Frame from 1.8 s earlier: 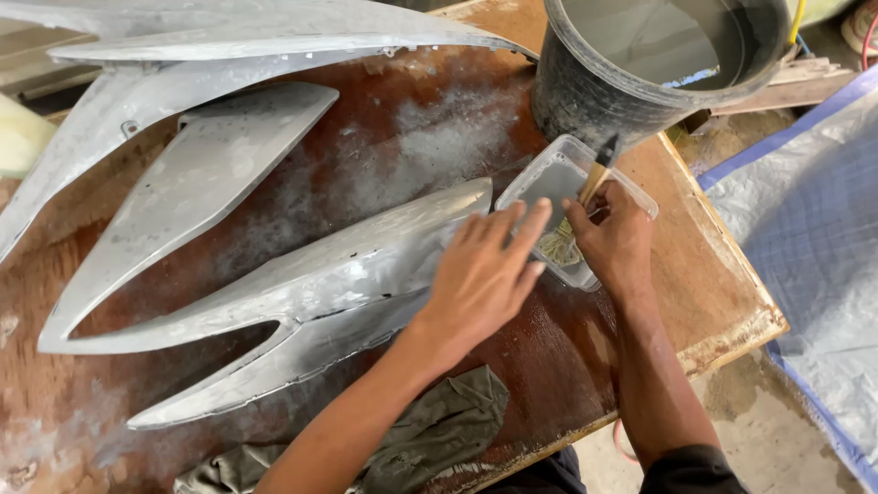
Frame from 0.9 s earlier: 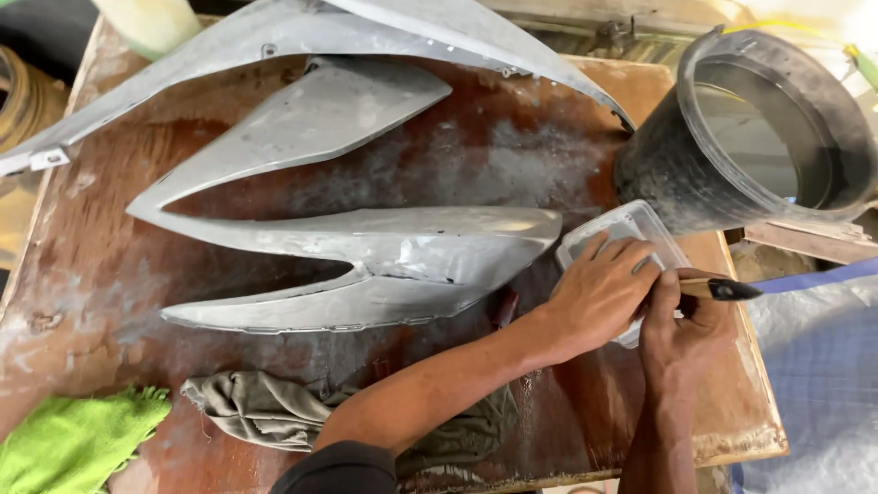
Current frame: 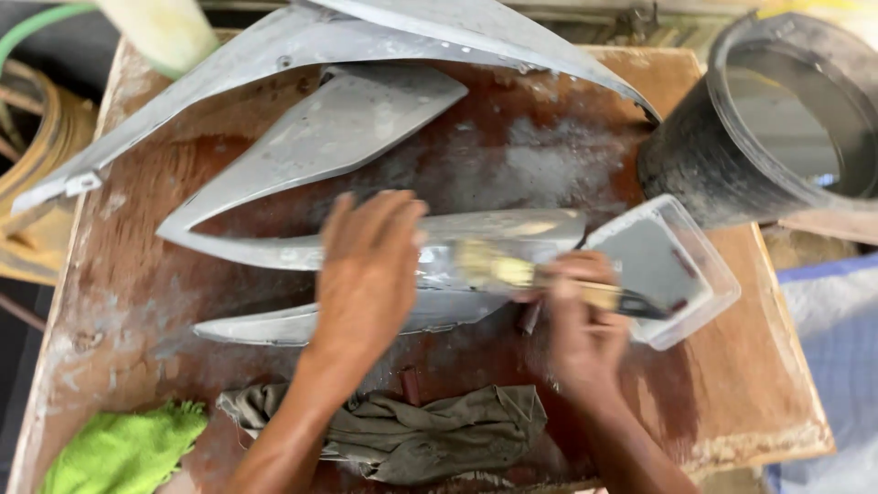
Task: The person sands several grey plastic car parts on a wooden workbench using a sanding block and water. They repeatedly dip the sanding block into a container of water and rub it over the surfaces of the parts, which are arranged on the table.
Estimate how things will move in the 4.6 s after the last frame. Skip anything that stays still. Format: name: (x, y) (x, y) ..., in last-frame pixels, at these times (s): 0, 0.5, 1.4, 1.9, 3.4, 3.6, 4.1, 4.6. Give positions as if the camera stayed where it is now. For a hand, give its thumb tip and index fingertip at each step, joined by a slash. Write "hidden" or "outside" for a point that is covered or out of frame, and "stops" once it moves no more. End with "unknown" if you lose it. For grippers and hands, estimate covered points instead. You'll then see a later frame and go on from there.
grey forked plastic fairing panel: (423, 244) (423, 244) (423, 244) (423, 244) (424, 253) (404, 259) (423, 258) (393, 250)
wooden-handled paintbrush: (556, 281) (581, 265) (669, 244) (668, 267) stops
maroon sandpaper sanding block: (530, 317) (530, 317) hidden hidden (581, 297) (588, 278) (557, 279) (541, 302)
left hand: (414, 241)/(418, 207) (395, 225)/(393, 199) (615, 300)/(635, 266) (602, 278)/(604, 252) (449, 269)/(431, 220) (429, 292)/(404, 221) (451, 284)/(429, 224) (524, 307)/(532, 284)
right hand: (561, 270)/(547, 272) (585, 261)/(580, 262) (653, 261)/(700, 240) (554, 340)/(564, 327) (575, 286)/(593, 281) (576, 285)/(592, 281) (560, 302)/(576, 286) (542, 331)/(560, 323)

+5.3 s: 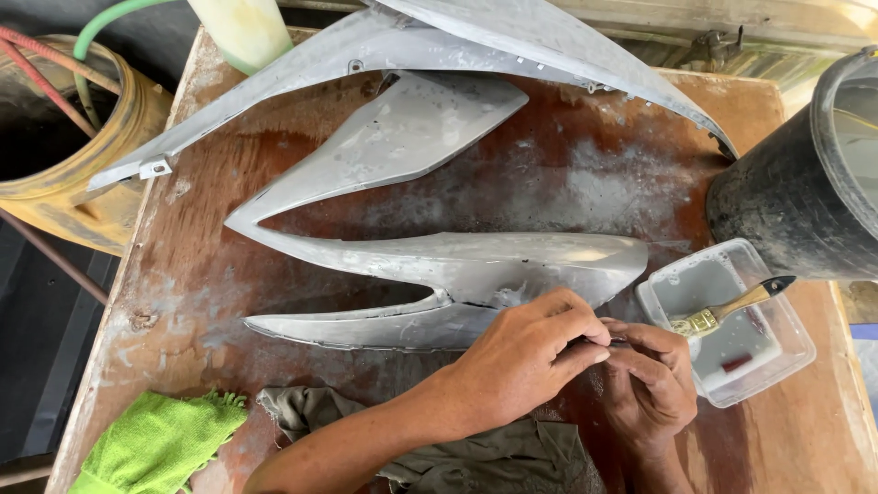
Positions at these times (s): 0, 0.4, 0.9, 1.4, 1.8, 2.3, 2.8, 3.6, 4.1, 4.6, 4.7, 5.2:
grey forked plastic fairing panel: (439, 257) (439, 257) (439, 257) (439, 257) (439, 257) (439, 257) (439, 257) (439, 257) (439, 257) (483, 263) (489, 267) (502, 257)
maroon sandpaper sanding block: (604, 343) (589, 326) (614, 339) (595, 351) (605, 369) (607, 364) (600, 347) (598, 357) (594, 377) (608, 301) (599, 303) (613, 284)
left hand: (598, 356)/(596, 346) (601, 332)/(583, 316) (617, 368)/(624, 328) (569, 373)/(610, 339) (580, 397)/(633, 353) (582, 387)/(625, 353) (586, 371)/(618, 315) (604, 374)/(603, 350) (599, 386)/(601, 361) (511, 275)/(485, 234) (514, 269)/(486, 233) (513, 253)/(483, 218)
right hand: (598, 354)/(605, 359) (580, 365)/(583, 360) (588, 346)/(604, 339) (592, 355)/(600, 351) (615, 362)/(624, 320) (588, 359)/(606, 309) (571, 357)/(568, 330) (577, 371)/(573, 361) (570, 393)/(564, 377) (581, 332)/(604, 286) (561, 334)/(600, 284) (567, 312)/(620, 266)

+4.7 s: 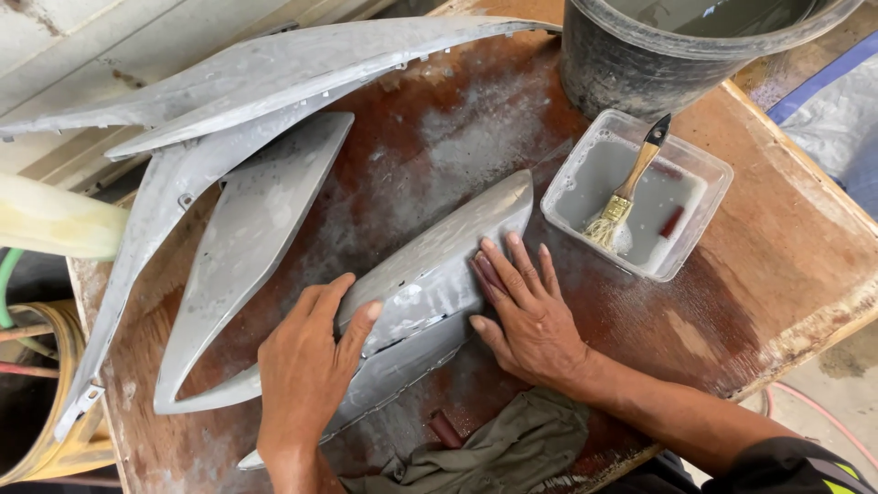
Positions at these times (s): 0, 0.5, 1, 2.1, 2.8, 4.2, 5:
grey forked plastic fairing panel: (387, 299) (394, 283) (395, 275) (402, 269) (396, 262) (408, 262) (404, 267)
maroon sandpaper sanding block: (487, 273) (489, 250) (467, 254) (467, 208) (486, 160) hidden (463, 229)
left hand: (377, 306)/(347, 284) (374, 290)/(338, 272) (374, 287)/(332, 270) (374, 283)/(332, 272) (379, 287)/(343, 271) (384, 289)/(343, 271) (374, 279)/(344, 268)
right hand: (474, 320)/(478, 257) (464, 300)/(488, 228) (450, 311)/(465, 233) (463, 261)/(465, 201) (487, 163)/(487, 163) (518, 149)/(519, 151) (453, 272)/(454, 211)

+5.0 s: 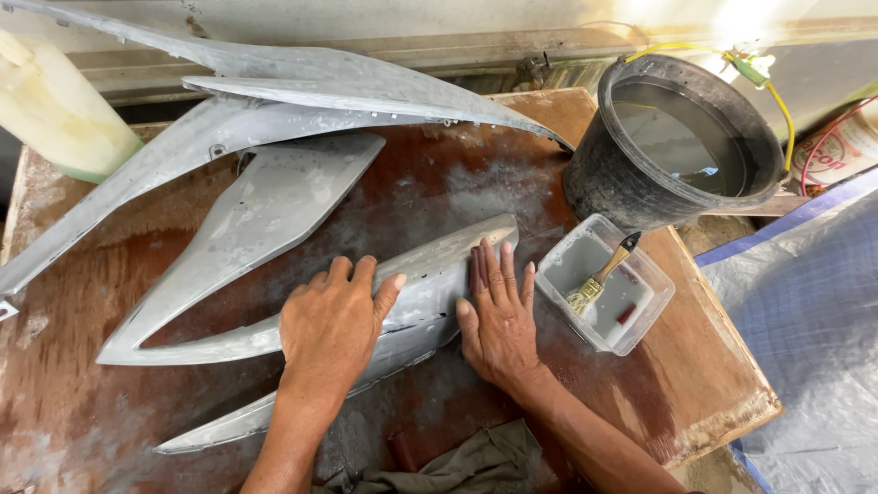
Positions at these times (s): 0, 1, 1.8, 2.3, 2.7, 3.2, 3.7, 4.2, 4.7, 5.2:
grey forked plastic fairing panel: (409, 288) (383, 294) (346, 312) (351, 314) (354, 326) (358, 328) (359, 322) (360, 324) (356, 329) (297, 330)
maroon sandpaper sanding block: (477, 268) (414, 295) (411, 323) (382, 340) (388, 339) (393, 338) (397, 334) (404, 333) (393, 338) (374, 334)
left hand: (399, 285)/(363, 270) (379, 268)/(349, 286) (303, 264)/(350, 239) (321, 275)/(369, 257) (320, 276)/(373, 271) (330, 280)/(376, 282) (328, 281)/(371, 290) (325, 278)/(374, 286) (318, 280)/(374, 275) (256, 297)/(264, 262)
right hand: (458, 302)/(473, 251) (400, 335)/(406, 276) (409, 354)/(391, 319) (385, 356)/(381, 345) (392, 351)/(383, 341) (388, 349)/(381, 339) (395, 345)/(385, 335) (406, 344)/(396, 333) (391, 351)/(381, 339) (381, 348)/(362, 331)

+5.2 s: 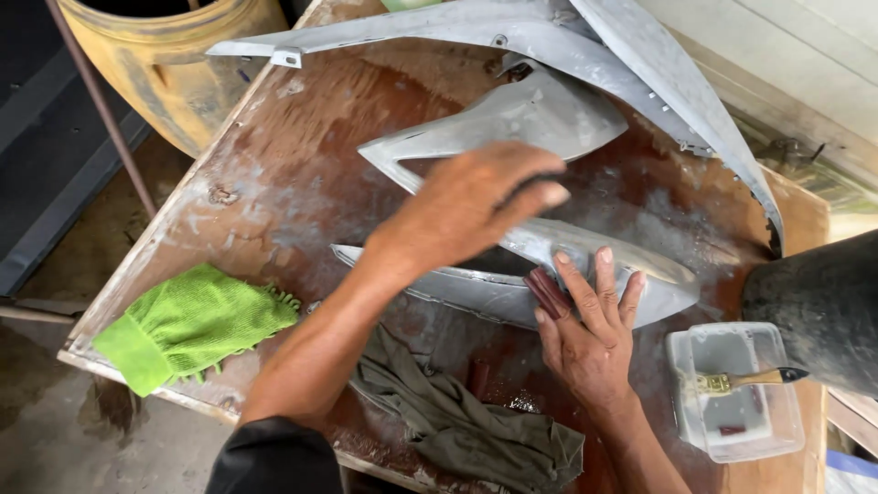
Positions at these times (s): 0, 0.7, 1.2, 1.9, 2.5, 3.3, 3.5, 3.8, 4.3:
grey forked plastic fairing panel: (538, 242) (517, 235) (504, 234) (512, 231) (541, 235) (586, 263) (592, 244) (602, 224) (609, 215)
maroon sandpaper sanding block: (546, 292) (487, 285) (379, 259) (390, 269) (536, 289) (625, 267) (631, 239) (637, 219) (634, 268)
left hand: (546, 191)/(556, 170) (447, 152)/(424, 125) (433, 141)/(418, 122) (441, 152)/(431, 116) (460, 163)/(443, 120) (470, 246)/(445, 175) (484, 253)/(446, 181) (509, 279)/(448, 214) (473, 255)/(435, 213)
right hand: (543, 308)/(537, 281) (482, 299)/(480, 278) (384, 275)/(373, 244) (391, 281)/(387, 256) (520, 308)/(516, 322) (577, 287)/(615, 267) (593, 266)/(621, 245) (610, 249)/(627, 217) (581, 287)/(628, 257)

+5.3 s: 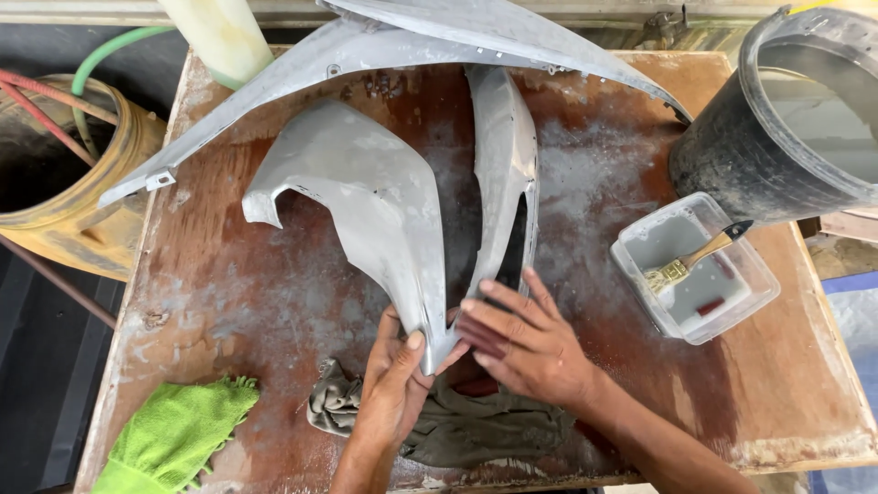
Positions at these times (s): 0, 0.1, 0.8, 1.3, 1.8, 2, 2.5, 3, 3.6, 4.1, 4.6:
grey forked plastic fairing panel: (497, 192) (495, 193) (500, 203) (497, 202) (496, 195) (496, 199) (490, 201) (478, 195) (451, 196) (461, 190) (482, 194)
maroon sandpaper sanding block: (480, 333) (479, 330) (474, 365) (476, 366) (468, 376) (468, 350) (449, 370) (444, 389) (415, 355) (426, 364) (443, 380)
left hand: (419, 339)/(419, 295) (421, 344)/(420, 295) (428, 353)/(440, 306) (421, 352)/(440, 307) (419, 352)/(437, 306) (417, 351)/(439, 308) (398, 346)/(434, 303) (366, 346)/(450, 311) (355, 348)/(445, 314) (359, 348)/(449, 320) (356, 347)/(452, 307)
right hand: (476, 352)/(463, 330) (476, 348)/(461, 323) (464, 371)/(448, 354) (455, 359)/(445, 357) (457, 377)/(440, 372) (456, 354)/(444, 344) (452, 380)/(432, 371) (451, 406)/(448, 406) (421, 366)/(426, 367) (436, 376)/(421, 370) (455, 397)/(436, 391)

